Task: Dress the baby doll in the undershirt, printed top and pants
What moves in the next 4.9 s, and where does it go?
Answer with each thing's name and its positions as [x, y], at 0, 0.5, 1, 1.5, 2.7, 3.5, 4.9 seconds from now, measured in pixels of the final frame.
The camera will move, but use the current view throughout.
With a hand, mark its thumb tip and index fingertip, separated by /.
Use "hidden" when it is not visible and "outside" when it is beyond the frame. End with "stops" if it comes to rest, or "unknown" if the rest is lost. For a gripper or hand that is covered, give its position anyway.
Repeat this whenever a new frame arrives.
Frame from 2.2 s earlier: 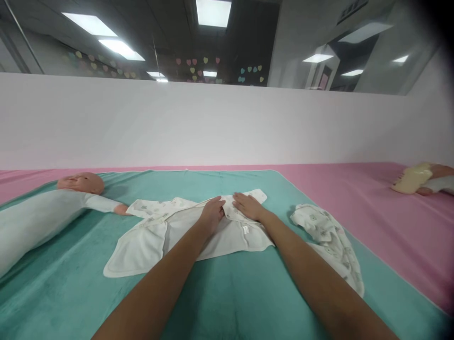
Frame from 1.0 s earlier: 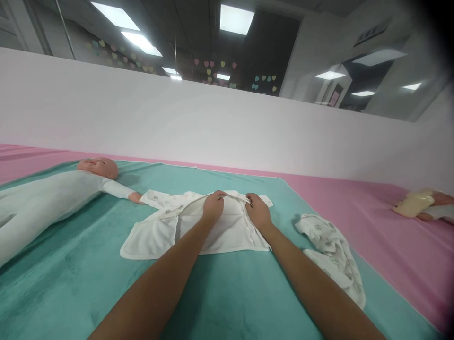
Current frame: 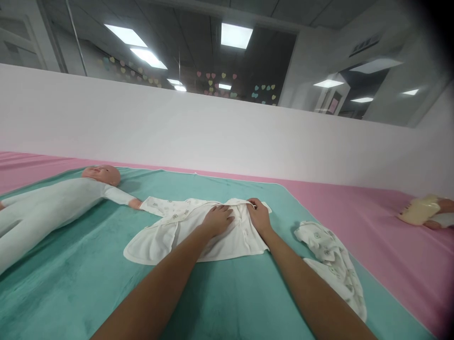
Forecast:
left hand: [233, 217]/[235, 215] [221, 215]/[224, 210] [205, 220]/[209, 213] [196, 211]/[195, 206] [198, 210]/[198, 209] [199, 241]/[201, 227] [165, 252]/[167, 258]
right hand: [251, 205]/[247, 203] [215, 218]/[212, 206] [213, 217]/[220, 208] [209, 211]/[214, 206] [217, 209]/[220, 207] [205, 236]/[212, 220] [205, 263]/[197, 260]

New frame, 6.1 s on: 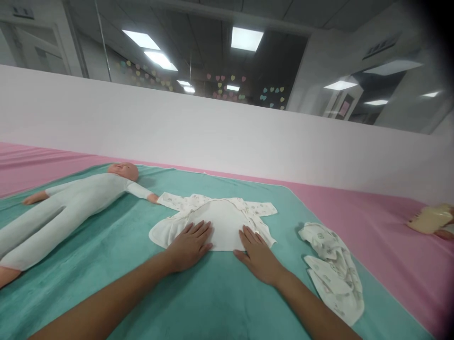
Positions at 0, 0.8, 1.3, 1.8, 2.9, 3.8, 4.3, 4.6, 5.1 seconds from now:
white printed baby top: [217, 222] [219, 221] [220, 225] [225, 224] [225, 224] [225, 224] [225, 224] [203, 230] [204, 232]
baby doll with white cloth body: [87, 197] [87, 197] [87, 197] [87, 197] [122, 185] [232, 221] [229, 223] [225, 226] [229, 229]
right hand: [239, 251]/[239, 232] [267, 247]/[257, 249] [249, 264]/[240, 255] [106, 200]/[107, 202] [142, 181]/[151, 170] [250, 221]/[242, 215] [250, 220]/[244, 216] [234, 211]/[236, 214] [180, 230]/[187, 217]

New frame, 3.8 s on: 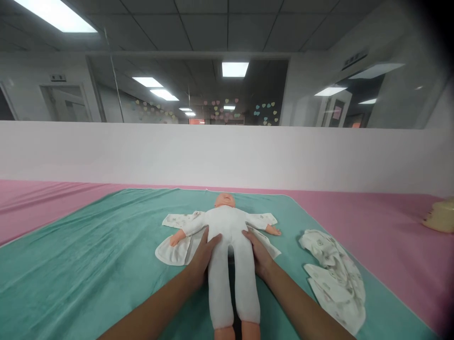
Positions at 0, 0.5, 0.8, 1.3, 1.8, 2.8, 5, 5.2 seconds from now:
white printed baby top: [199, 240] [199, 240] [199, 244] [199, 247] [197, 242] [195, 232] stops
baby doll with white cloth body: [228, 234] [226, 236] [222, 239] [227, 242] [236, 247] [229, 239] [214, 238] [214, 239]
right hand: [244, 232]/[238, 228] [244, 231]/[241, 228] [228, 224]/[231, 227] [183, 246]/[189, 234] [189, 229]/[201, 222] [200, 221]/[201, 218] unknown

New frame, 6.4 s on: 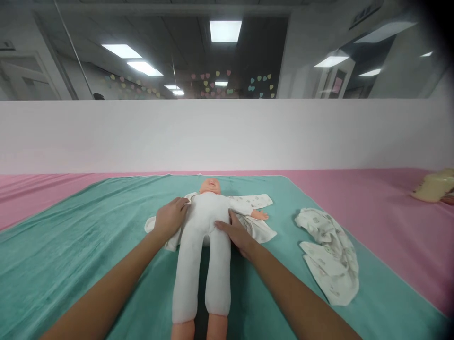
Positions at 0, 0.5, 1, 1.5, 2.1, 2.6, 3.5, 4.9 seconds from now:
white printed baby top: [187, 216] [197, 206] [201, 213] [197, 214] [198, 218] [199, 210] [229, 224] [236, 228]
baby doll with white cloth body: [206, 224] [211, 224] [212, 224] [210, 225] [210, 227] [207, 226] [190, 221] [198, 219]
left hand: [187, 204]/[189, 204] [207, 176]/[202, 182] [222, 198]/[222, 201] [197, 237]/[192, 221] [189, 252]/[183, 263] [243, 210]/[245, 199] [233, 202]/[236, 200] [248, 207]/[248, 195]
right hand: [219, 223]/[222, 208] [222, 225]/[226, 206] [223, 225]/[230, 207] [223, 223]/[230, 207] [224, 223]/[229, 208] [219, 226]/[218, 208] [251, 209]/[253, 209] [270, 194]/[266, 194]

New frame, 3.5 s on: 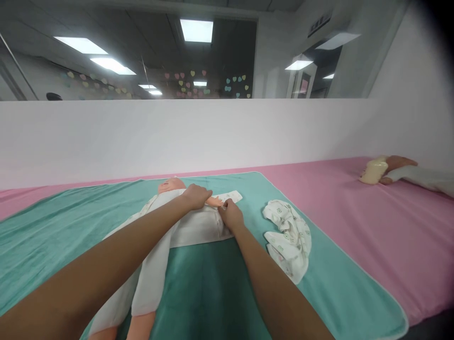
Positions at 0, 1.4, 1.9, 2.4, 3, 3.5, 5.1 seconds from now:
white printed baby top: [199, 225] [201, 228] [201, 216] [190, 209] [173, 216] [179, 213] [182, 212]
baby doll with white cloth body: [155, 227] [164, 224] [161, 229] [157, 237] [160, 234] [159, 235] [185, 229]
left hand: [202, 202]/[206, 200] [217, 206]/[217, 194] unknown
right hand: [220, 208]/[223, 207] [234, 191]/[231, 191] [206, 201]/[203, 204] [179, 235]/[171, 214] [205, 210]/[199, 209] [181, 241]/[187, 242] [201, 212]/[200, 202]

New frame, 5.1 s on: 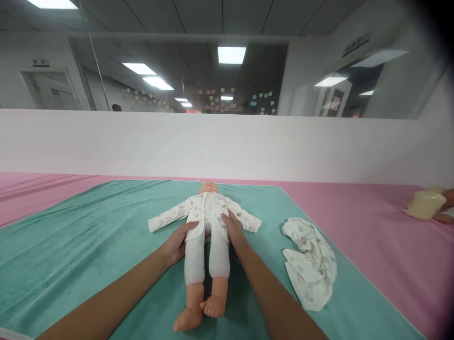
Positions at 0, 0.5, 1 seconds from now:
left hand: [201, 223]/[204, 221] [191, 223]/[197, 217] [182, 235]/[187, 229]
right hand: [224, 215]/[223, 207] [213, 227]/[217, 208] [208, 236]/[216, 210]

